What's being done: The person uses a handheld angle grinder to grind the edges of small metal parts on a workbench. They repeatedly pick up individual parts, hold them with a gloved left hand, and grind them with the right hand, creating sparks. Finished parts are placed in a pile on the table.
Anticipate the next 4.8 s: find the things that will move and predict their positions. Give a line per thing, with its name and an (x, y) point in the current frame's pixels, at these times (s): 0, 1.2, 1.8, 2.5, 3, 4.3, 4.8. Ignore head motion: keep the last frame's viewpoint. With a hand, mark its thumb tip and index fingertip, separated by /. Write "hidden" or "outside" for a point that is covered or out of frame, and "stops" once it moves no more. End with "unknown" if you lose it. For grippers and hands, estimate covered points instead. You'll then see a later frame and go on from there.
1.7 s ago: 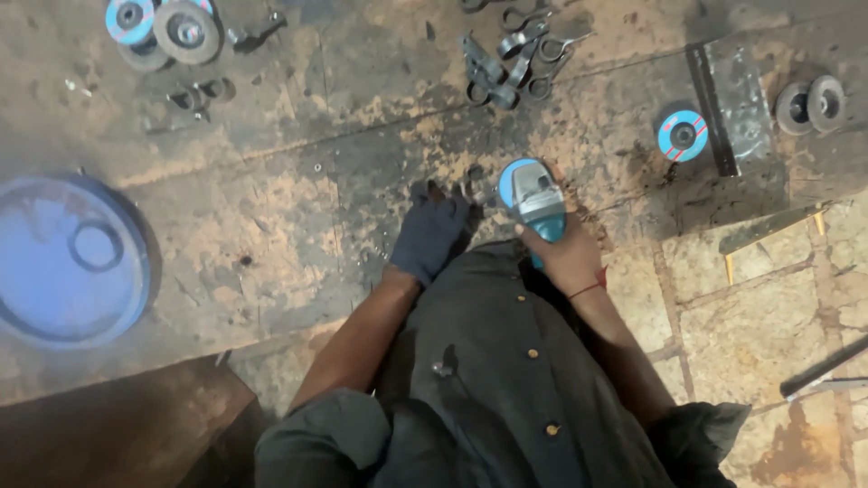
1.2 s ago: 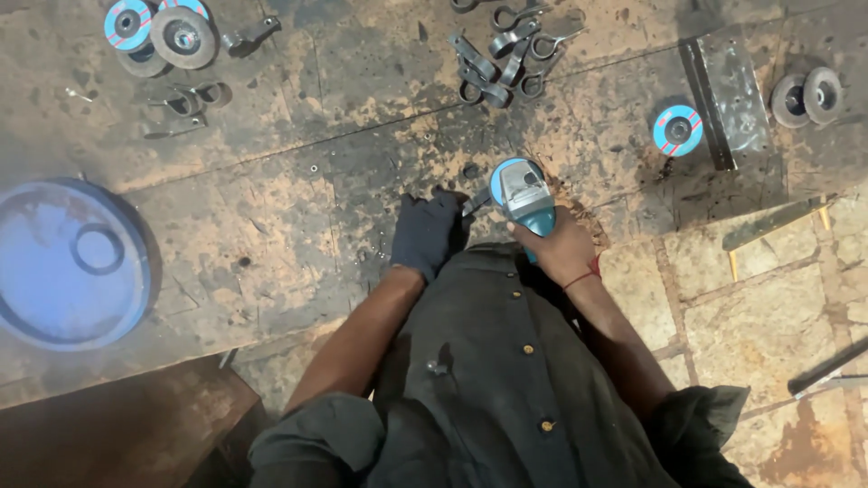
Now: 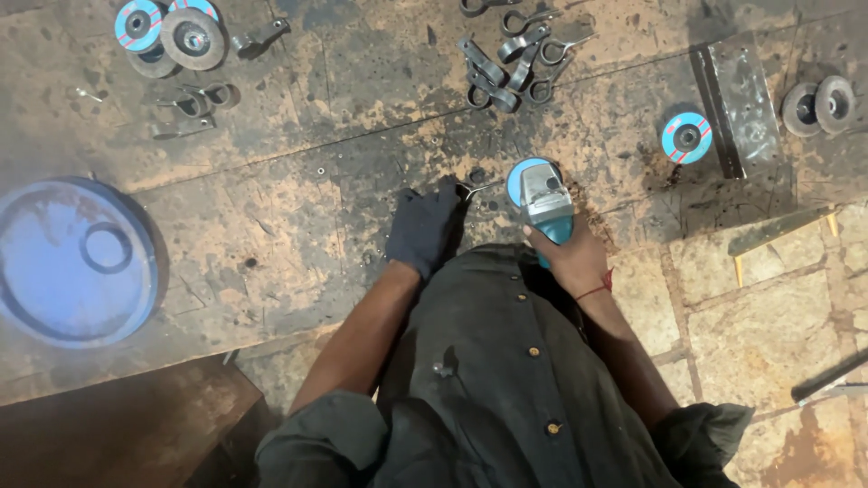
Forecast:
teal angle grinder with blue disc: (545, 201) (508, 190) (506, 198) (548, 203) (567, 226) (573, 211) (520, 211)
looped metal clamp: (467, 190) (458, 200) (453, 198) (449, 148) (481, 86) hidden hidden
looped metal clamp: (190, 104) (190, 104) (190, 104) (190, 104) (190, 104) (369, 201) (412, 211)
left hand: (460, 214)/(460, 197) (451, 197)/(450, 192) (445, 194)/(448, 187) (433, 152)/(447, 150) (474, 106)/(461, 102) (420, 219)/(412, 191) (442, 218)/(437, 196)
right hand: (528, 233)/(562, 225) (499, 224)/(536, 209) (499, 233)/(528, 207) (531, 232)/(562, 221) (549, 257)/(574, 243) (559, 246)/(576, 233) (510, 243)/(535, 226)

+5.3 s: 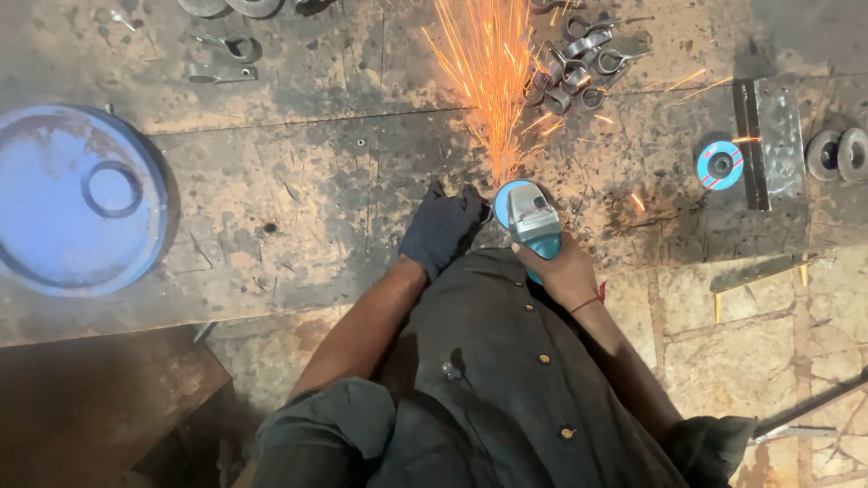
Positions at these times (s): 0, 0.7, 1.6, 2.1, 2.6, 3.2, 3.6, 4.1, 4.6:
looped metal clamp: (484, 211) (477, 205) (485, 203) (482, 201) (489, 196) stops
left hand: (473, 220)/(474, 194) (469, 219)/(471, 205) (475, 222)/(472, 212) (472, 223)/(471, 216) (479, 220)/(474, 218) (476, 222)/(475, 213) stops

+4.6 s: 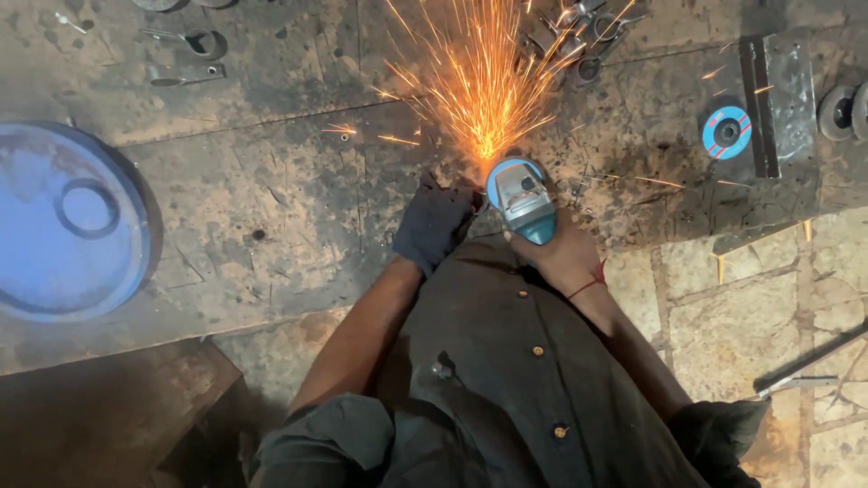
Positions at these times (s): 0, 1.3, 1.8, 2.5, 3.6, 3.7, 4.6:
teal angle grinder with blue disc: (523, 202) (531, 200) (523, 202) (521, 197) (559, 202) (559, 202) (535, 183)
left hand: (472, 211)/(467, 201) (468, 208)/(465, 186) (468, 214)/(468, 203) (469, 208)/(469, 205) (470, 218)/(476, 186) stops
right hand: (512, 239)/(553, 222) (520, 235)/(556, 224) (512, 238)/(546, 217) (507, 233)/(546, 209) (540, 235)/(567, 223) (539, 236)/(570, 227) (520, 216)/(556, 206)

